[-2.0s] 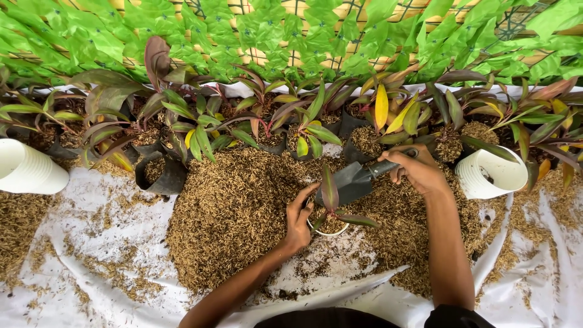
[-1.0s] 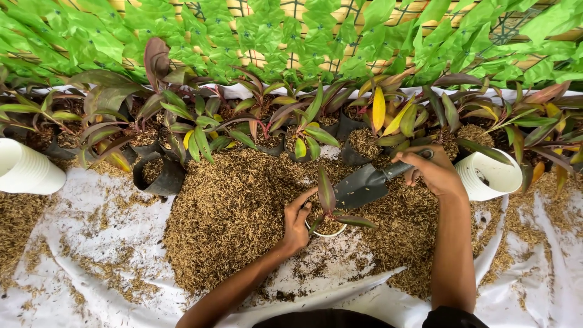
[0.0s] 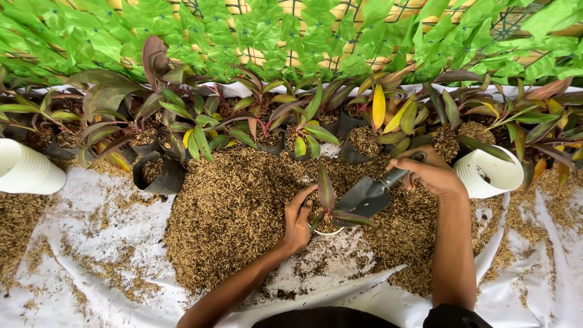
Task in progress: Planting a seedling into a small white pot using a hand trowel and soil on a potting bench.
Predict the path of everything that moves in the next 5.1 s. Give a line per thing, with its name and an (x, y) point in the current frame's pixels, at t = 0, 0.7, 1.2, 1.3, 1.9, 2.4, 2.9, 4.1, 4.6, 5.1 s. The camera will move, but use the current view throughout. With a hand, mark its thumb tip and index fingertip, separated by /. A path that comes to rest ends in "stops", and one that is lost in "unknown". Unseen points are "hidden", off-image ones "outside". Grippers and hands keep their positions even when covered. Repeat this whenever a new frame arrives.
dark hand trowel: (377, 187) (380, 169) (368, 160) (364, 160) (356, 167) (355, 168) (373, 187) (378, 178) stops
left hand: (308, 205)/(320, 186) (308, 207)/(321, 187) (312, 207)/(320, 188) (312, 207)/(319, 189) (312, 206)/(313, 192) (323, 221)/(319, 193) (324, 248)/(314, 195) (320, 237)/(306, 190) (341, 231)/(327, 198) (339, 231)/(326, 208)
right hand: (395, 165)/(387, 162) (404, 150)/(399, 147) (381, 151)/(381, 150) (378, 151)/(376, 152) (378, 180)/(365, 165) (381, 192)/(364, 170) (405, 197)/(384, 185) (417, 186)/(392, 169) (423, 197)/(390, 174) (424, 196)/(386, 172)

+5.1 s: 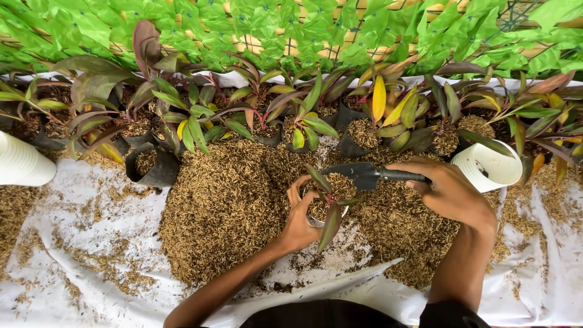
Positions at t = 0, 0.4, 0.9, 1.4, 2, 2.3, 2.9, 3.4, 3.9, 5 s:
dark hand trowel: (375, 174) (374, 169) (374, 174) (381, 166) (364, 173) (366, 172) (365, 173) (369, 177) (359, 177) (361, 167)
left hand: (337, 225)/(324, 201) (334, 222)/(323, 204) (335, 227)/(319, 198) (317, 185)/(329, 176) (323, 186)/(335, 171) (320, 190)/(335, 172) (317, 192)/(332, 174) (318, 190)/(331, 175) stops
right hand: (424, 189)/(386, 165) (425, 188)/(390, 160) (407, 180)/(388, 166) (404, 143)/(395, 148) (363, 143)/(362, 165) (361, 145)/(365, 175) (365, 146)/(365, 173) (374, 151)/(369, 178) (356, 181)/(359, 173) (357, 171)/(358, 165)

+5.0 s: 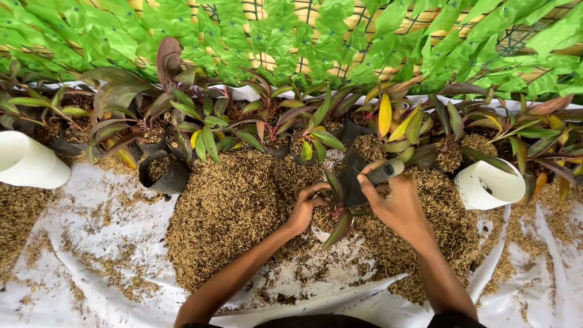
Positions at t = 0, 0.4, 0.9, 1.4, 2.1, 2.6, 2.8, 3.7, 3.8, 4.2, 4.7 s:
dark hand trowel: (367, 179) (352, 187) (364, 178) (357, 181) (355, 186) (352, 187) (345, 189) (354, 188) (351, 189) (343, 192) (346, 189)
left hand: (325, 202)/(336, 191) (323, 202)/(337, 191) (322, 202)/(337, 189) (323, 204)/(336, 191) (317, 206)/(332, 189) stops
right hand: (364, 184)/(364, 178) (349, 188)/(350, 191) (361, 178)/(360, 176) (355, 183)/(356, 181) (349, 186)/(351, 190) (348, 185)/(349, 187) (343, 187)/(344, 192) (350, 185)/(352, 189) (348, 187)/(350, 191) (340, 192)/(341, 195) (343, 190)/(344, 194)

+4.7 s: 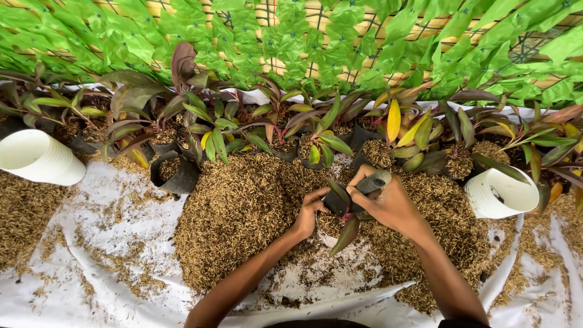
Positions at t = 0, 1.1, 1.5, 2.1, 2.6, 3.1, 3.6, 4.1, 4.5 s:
dark hand trowel: (353, 192) (356, 191) (371, 190) (379, 207) (377, 212) (380, 216) (371, 217) (397, 233) (383, 241)
left hand: (324, 212)/(342, 192) (324, 207)/(340, 192) (326, 208)/(340, 193) (337, 218)/(341, 191) (340, 224)/(342, 210) stops
right hand: (350, 194)/(351, 197) (352, 192)/(355, 197) (365, 191)/(366, 191) (370, 210)/(373, 213) (368, 213)/(370, 215) (374, 216)/(374, 219) (363, 217)/(366, 221) (392, 224)/(400, 217) (375, 233)/(385, 233)

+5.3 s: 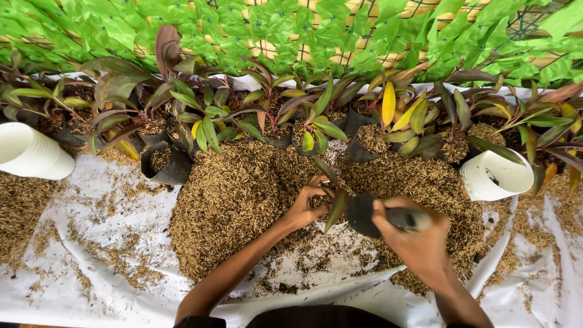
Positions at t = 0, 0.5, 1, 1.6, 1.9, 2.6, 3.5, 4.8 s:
dark hand trowel: (383, 217) (361, 219) (355, 221) (373, 226) (359, 225) (359, 208) (362, 200) (401, 200)
left hand: (327, 210)/(332, 198) (322, 207)/(331, 197) (322, 215)/(336, 202) (315, 232)/(326, 181) (330, 235)/(326, 184) (331, 229)/(318, 176) (335, 215)/(332, 182) (334, 218)/(329, 182)
right hand: (379, 209)/(386, 204) (358, 212)/(363, 217) (349, 216)/(352, 221) (369, 221)/(375, 224) (353, 217)/(361, 223) (355, 203)/(358, 214) (361, 192)/(361, 202) (400, 186)/(397, 194)

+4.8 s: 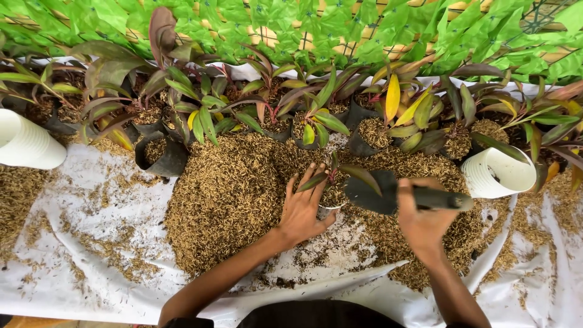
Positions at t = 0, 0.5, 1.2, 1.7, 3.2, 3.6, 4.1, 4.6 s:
dark hand trowel: (403, 196) (409, 204) (341, 175) (338, 167) (380, 175) (373, 178) (364, 173) (368, 180)
small white pot with seedling: (332, 193) (333, 191) (328, 218) (327, 215) (328, 197) stops
left hand: (334, 212)/(329, 175) (335, 214)/(327, 162) (329, 244)/(325, 194) (327, 239)/(317, 191) (331, 220)/(318, 173) (321, 222)/(315, 180) (318, 221)/(306, 178) (325, 221)/(304, 167)
right hand: (403, 181)/(400, 189) (411, 196)/(410, 197) (335, 175)/(334, 168) (339, 166)/(337, 160) (386, 181)/(380, 167) (376, 179)/(370, 168) (370, 173)/(366, 165) (373, 180)/(372, 176)

